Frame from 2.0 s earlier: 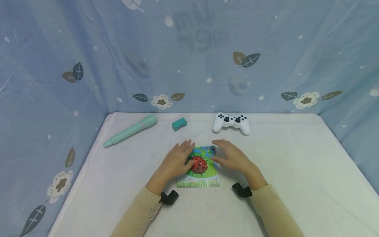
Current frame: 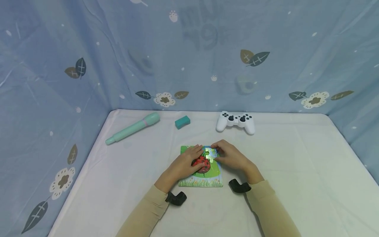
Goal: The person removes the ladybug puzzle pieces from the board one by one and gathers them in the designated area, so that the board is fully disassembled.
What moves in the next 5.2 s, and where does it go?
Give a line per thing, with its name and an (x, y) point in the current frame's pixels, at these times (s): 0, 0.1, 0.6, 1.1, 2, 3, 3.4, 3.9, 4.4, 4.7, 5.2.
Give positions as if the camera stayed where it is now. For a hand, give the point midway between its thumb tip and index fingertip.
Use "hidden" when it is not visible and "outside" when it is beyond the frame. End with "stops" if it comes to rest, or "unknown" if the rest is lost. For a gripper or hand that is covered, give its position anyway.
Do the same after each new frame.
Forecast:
blue and green corner puzzle piece: (211, 154) (211, 154) (211, 153) (212, 152) (270, 150) (287, 153) stops
left hand: (205, 158) (205, 158) (205, 158) (205, 158) (205, 158) (205, 158) (205, 158) (195, 156) (192, 158) stops
right hand: (214, 154) (214, 154) (213, 154) (215, 152) (274, 149) (292, 152) (289, 147) (243, 150) (207, 152) (204, 154) (203, 154)

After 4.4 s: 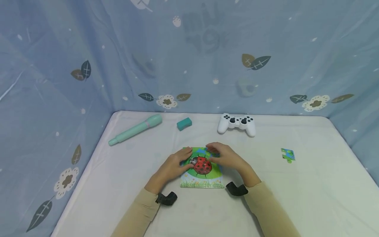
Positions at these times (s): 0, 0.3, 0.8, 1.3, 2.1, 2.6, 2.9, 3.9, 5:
blue, green and red edge puzzle piece: (201, 155) (201, 155) (202, 154) (201, 153) (204, 152) (222, 148) (245, 146) (266, 150) (265, 150)
right hand: (209, 154) (205, 155) (204, 156) (204, 155) (208, 152) (227, 149) (251, 148) (271, 150) (251, 147)

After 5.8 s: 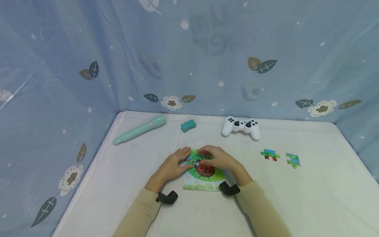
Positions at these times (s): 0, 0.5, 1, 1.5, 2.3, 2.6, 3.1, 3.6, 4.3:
green corner puzzle piece with ladybug eye: (194, 157) (194, 157) (193, 157) (192, 157) (196, 153) (209, 152) (242, 152) (248, 151) (248, 151)
right hand: (200, 158) (197, 161) (197, 160) (195, 157) (199, 154) (212, 152) (245, 151) (251, 151) (252, 150)

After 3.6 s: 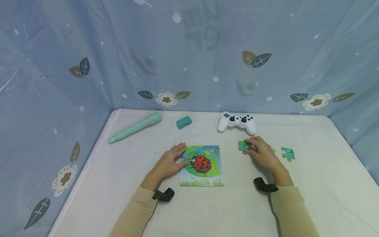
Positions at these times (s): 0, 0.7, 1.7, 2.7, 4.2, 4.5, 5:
red and light green edge puzzle piece: (211, 165) (211, 165) (211, 165) (211, 165) (214, 159) (232, 155) (280, 161)
right hand: (247, 146) (248, 145) (217, 163) (217, 165) (220, 160) (238, 157) (286, 163)

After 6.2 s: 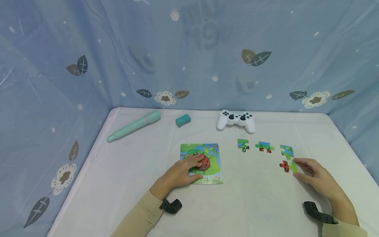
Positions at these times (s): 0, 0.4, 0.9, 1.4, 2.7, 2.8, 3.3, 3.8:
red black-spotted center puzzle piece: hidden hidden (200, 163) (200, 163) (200, 160) (202, 158) (228, 154) (261, 160)
left hand: (203, 173) (203, 173) (195, 168) stops
right hand: (297, 167) (286, 162) (236, 162) (202, 161) (201, 158) (203, 157) (231, 153) (263, 159)

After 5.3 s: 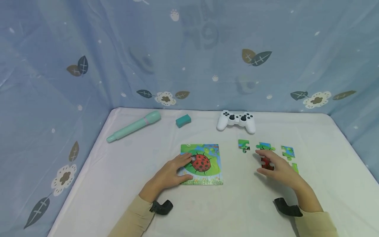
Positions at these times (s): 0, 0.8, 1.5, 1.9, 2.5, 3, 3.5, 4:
green edge puzzle piece with ladybug face: (191, 165) (191, 165) (190, 164) (191, 163) (192, 162) (207, 155) (243, 159) (248, 162)
left hand: (193, 169) (186, 163) (187, 163) unknown
right hand: (257, 161) (197, 161) (194, 165) (193, 165) (194, 163) (210, 157) (246, 160) (250, 163)

